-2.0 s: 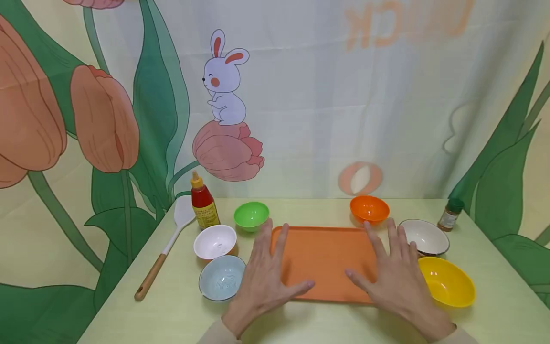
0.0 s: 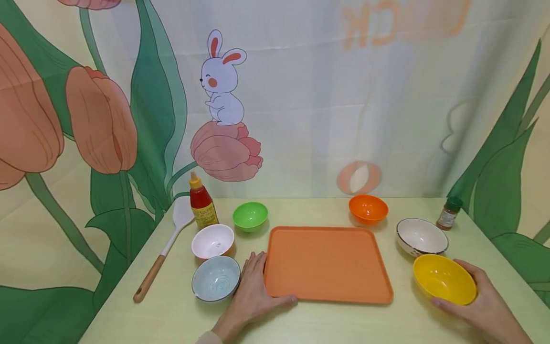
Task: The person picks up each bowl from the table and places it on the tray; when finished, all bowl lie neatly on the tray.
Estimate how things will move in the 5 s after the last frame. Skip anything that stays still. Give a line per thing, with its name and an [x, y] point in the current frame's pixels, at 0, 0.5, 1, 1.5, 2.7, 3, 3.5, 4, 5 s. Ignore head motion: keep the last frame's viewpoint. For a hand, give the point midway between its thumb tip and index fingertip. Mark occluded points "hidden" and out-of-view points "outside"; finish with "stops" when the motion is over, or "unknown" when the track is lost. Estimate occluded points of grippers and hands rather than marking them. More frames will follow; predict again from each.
yellow plastic bowl: [444, 281] [445, 273] [417, 242] [363, 219] [292, 207] [288, 210] [281, 225] stops
right hand: [433, 269] [432, 258] [404, 233] [356, 213] [292, 203] [289, 206] [283, 218] [284, 220] [309, 210]

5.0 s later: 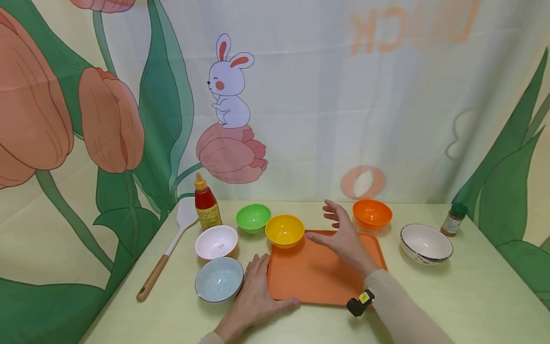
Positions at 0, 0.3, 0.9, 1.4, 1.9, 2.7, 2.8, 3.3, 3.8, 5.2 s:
white ceramic bowl with dark rim: [426, 245] [426, 245] [426, 245] [426, 245] [426, 245] [426, 244] [426, 243] [426, 240] [412, 230] [334, 222]
right hand: [313, 214] [330, 211] [383, 209] [425, 206] [427, 227] [417, 236] [417, 235] [417, 231] [405, 224] [331, 218]

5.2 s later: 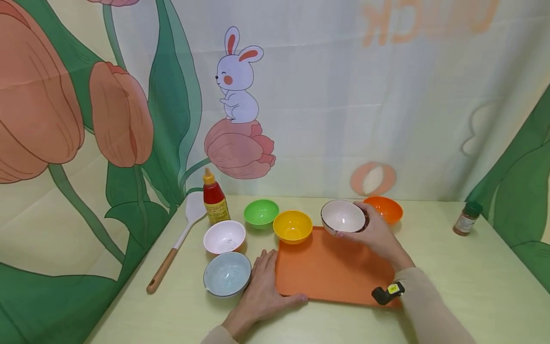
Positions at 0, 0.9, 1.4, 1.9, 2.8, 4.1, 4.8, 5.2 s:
white ceramic bowl with dark rim: [343, 219] [334, 229] stops
right hand: [340, 215] [333, 223] [333, 221] [339, 212] [372, 190] [380, 207] stops

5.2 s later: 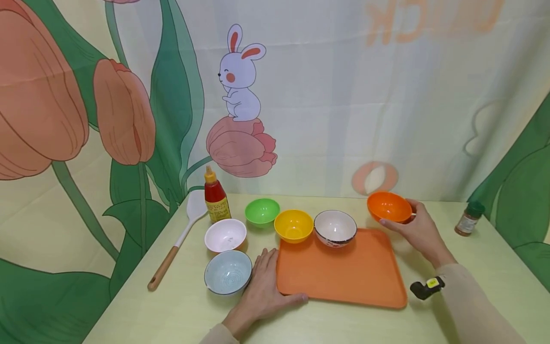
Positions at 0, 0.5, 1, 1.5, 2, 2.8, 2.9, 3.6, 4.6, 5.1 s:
orange plastic bowl: [389, 208] [391, 218] [383, 234] [380, 237] stops
right hand: [384, 206] [386, 214] [379, 228] [377, 231] [377, 230] [396, 221] [399, 221] [389, 260] [381, 273] [381, 274]

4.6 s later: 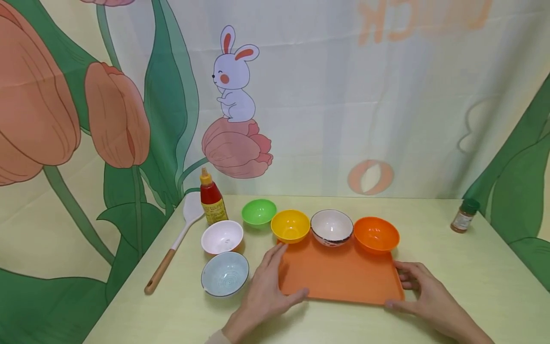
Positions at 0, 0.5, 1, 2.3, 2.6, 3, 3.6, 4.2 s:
light blue ceramic bowl: [225, 275] [225, 275] [225, 275] [224, 276] [226, 274] [233, 268] [260, 255] [308, 252]
left hand: [296, 257] [264, 239] [226, 245] [229, 267] [230, 266] [235, 260] [261, 249] [305, 246]

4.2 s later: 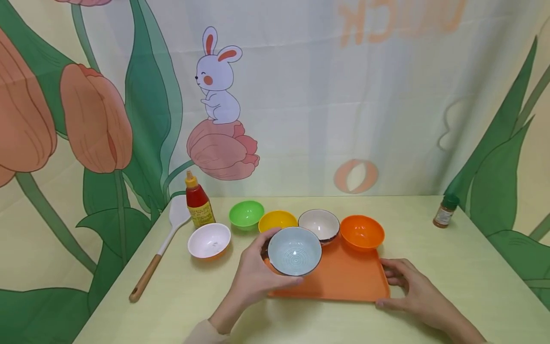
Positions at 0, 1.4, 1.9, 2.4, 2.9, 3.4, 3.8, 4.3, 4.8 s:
light blue ceramic bowl: [295, 252] [371, 268] [371, 273] stops
left hand: [291, 247] [360, 259] [361, 264] [363, 263] [355, 247] [327, 221] [295, 205] [253, 193] [219, 198]

